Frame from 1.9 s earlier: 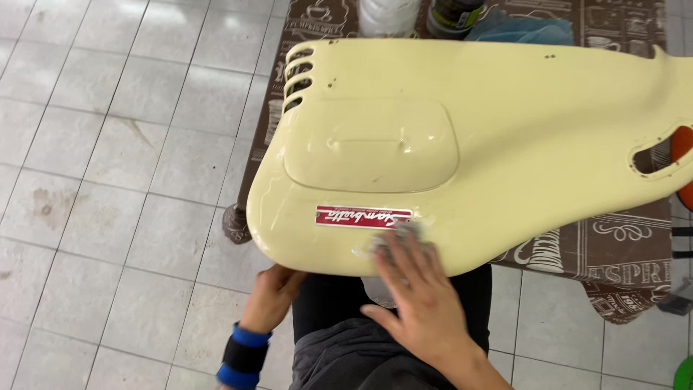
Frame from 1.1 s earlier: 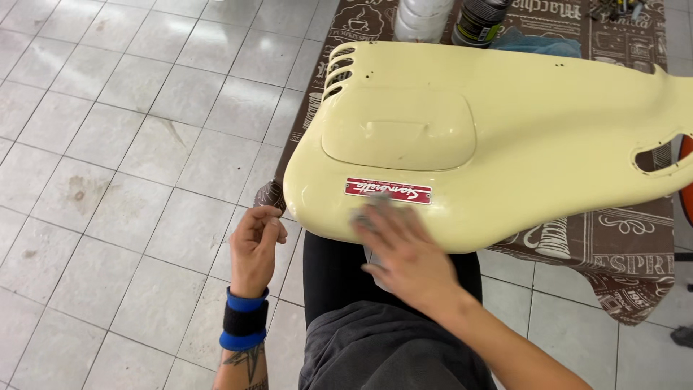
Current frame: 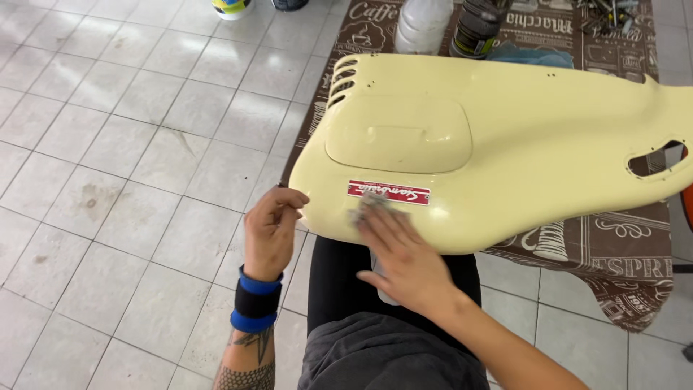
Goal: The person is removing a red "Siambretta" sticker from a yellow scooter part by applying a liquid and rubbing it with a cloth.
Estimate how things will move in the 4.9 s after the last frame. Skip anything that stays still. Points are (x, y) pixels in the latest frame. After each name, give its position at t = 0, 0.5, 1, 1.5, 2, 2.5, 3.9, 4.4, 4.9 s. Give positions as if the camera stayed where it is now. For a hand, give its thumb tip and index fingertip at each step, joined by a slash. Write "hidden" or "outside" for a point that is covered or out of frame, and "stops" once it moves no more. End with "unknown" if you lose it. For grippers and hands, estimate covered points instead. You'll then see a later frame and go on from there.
grey cloth wad: (371, 208) (322, 195) (345, 203) (365, 198) (443, 206) (482, 199) (359, 203) (450, 205) (459, 193)
left hand: (288, 204)/(299, 208) (312, 147)/(307, 138) (320, 135)/(315, 124) (315, 141)/(313, 127) (346, 104)/(334, 90) stops
right hand: (354, 279)/(356, 222) (320, 257)/(303, 212) (338, 265)/(324, 221) (348, 263)/(345, 210) (404, 258)/(420, 210) (443, 246)/(462, 211) (338, 277)/(339, 211) (412, 261)/(425, 214) (405, 254)/(435, 199)

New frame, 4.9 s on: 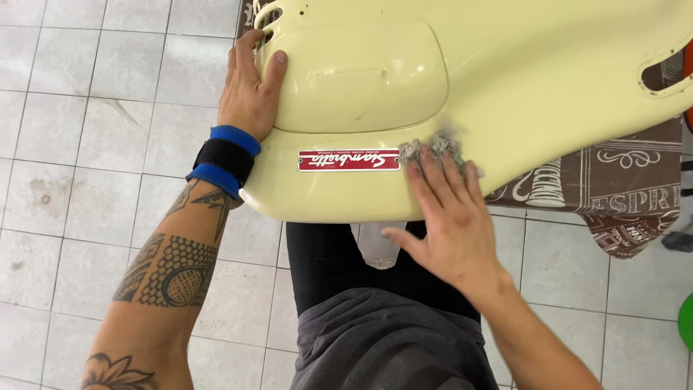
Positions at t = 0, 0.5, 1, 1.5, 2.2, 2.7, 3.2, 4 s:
grey cloth wad: (439, 152) (469, 115) (454, 156) (307, 179) (444, 195) (384, 195) (309, 170) (300, 187)
right hand: (381, 233)/(409, 163) (437, 187)/(448, 129) (421, 225)/(433, 179) (306, 251)/(284, 201) (406, 245)/(421, 212) (370, 247)/(363, 213) (293, 259)/(280, 189) (301, 260)/(282, 213)

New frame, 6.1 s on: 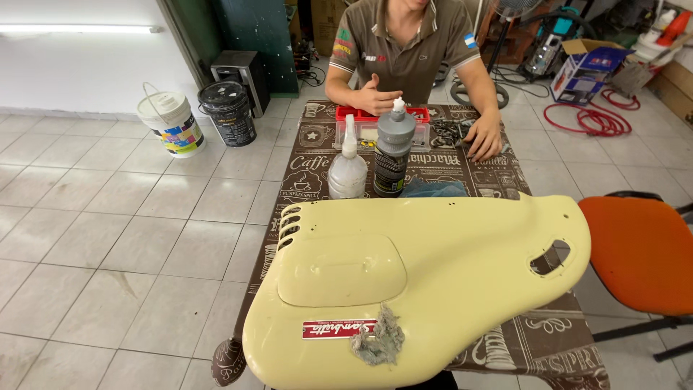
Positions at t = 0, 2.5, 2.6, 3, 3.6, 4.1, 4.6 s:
grey cloth wad: (379, 339) (379, 339) (379, 339) (379, 339) (380, 324) (371, 327) (338, 327)

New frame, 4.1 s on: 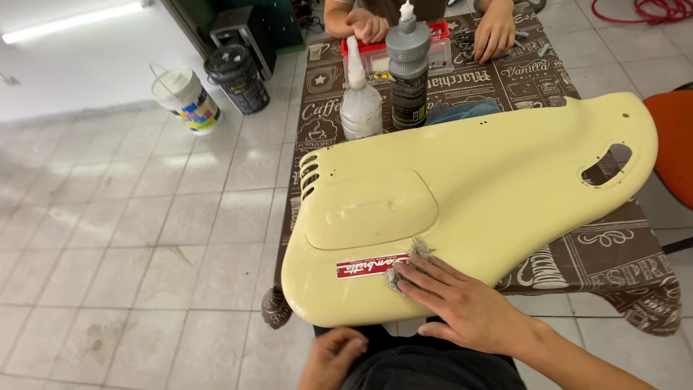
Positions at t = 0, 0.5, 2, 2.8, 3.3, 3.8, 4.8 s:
grey cloth wad: (408, 265) (373, 270) (432, 277) (329, 372) outside outside outside
grey polish bottle with black label: (408, 74) (408, 74) (408, 74) (409, 68) (416, 50) (531, 199) (482, 255)
left hand: (360, 341)/(364, 341) (296, 243)/(296, 227) (300, 248)/(296, 229) (338, 372)/(316, 348) unknown
right hand: (415, 332)/(398, 284) (370, 361)/(349, 293) (424, 305)/(418, 293) (412, 63)/(453, 18) (399, 73)/(426, 33) (582, 221)/(521, 152) (549, 230)/(485, 239)

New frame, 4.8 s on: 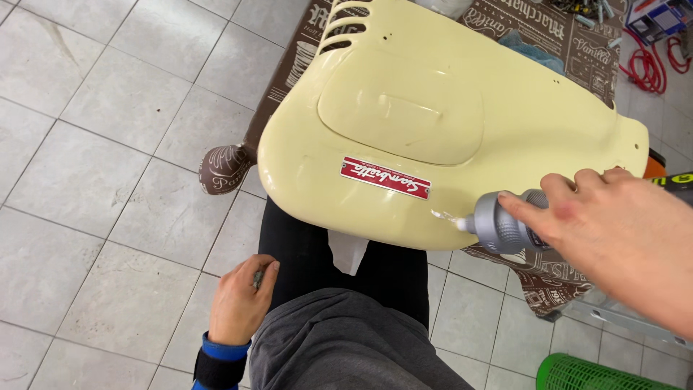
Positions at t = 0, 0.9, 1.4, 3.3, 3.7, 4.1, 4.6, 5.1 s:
grey cloth wad: (258, 278) (261, 250) (251, 273) (387, 206) (310, 193) (266, 179) (246, 173) (279, 196)
grey polish bottle with black label: (541, 219) outside (511, 2) outside stops
left hand: (275, 266)/(275, 268) (266, 250)/(265, 242) (255, 290)/(261, 256) (363, 193)/(376, 198) (292, 179)/(302, 178) (261, 179)/(267, 166) (249, 186)/(243, 174) (274, 212)/(280, 188)
right hand: (588, 220)/(516, 200) outside outside unknown

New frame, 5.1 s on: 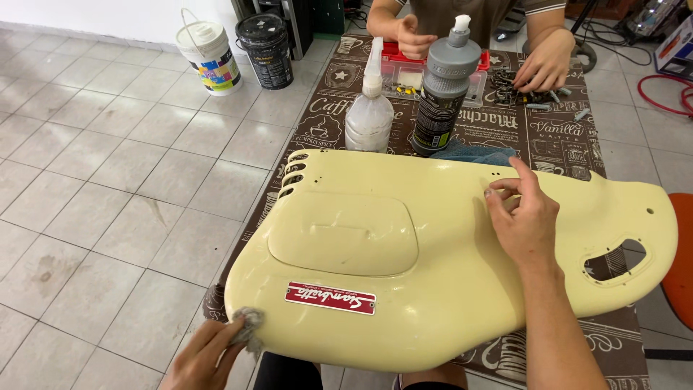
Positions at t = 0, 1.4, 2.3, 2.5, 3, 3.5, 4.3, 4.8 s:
grey cloth wad: (247, 327) (279, 324) (251, 303) (280, 323) (235, 291) (262, 314) (394, 334) (328, 352)
left hand: (244, 343)/(247, 320) (274, 331)/(285, 317) (240, 317)/(255, 298) (263, 322)/(274, 314) (229, 308)/(242, 296) (246, 330)/(265, 316) (370, 333)/(388, 332) (308, 360)/(316, 353)
right hand: (493, 194)/(510, 161) (559, 172)/(533, 165) (532, 173)/(507, 176) (527, 175)/(503, 180) (516, 177)/(500, 181) (509, 181)/(497, 183) (489, 184)/(484, 188) (482, 188)/(483, 190)

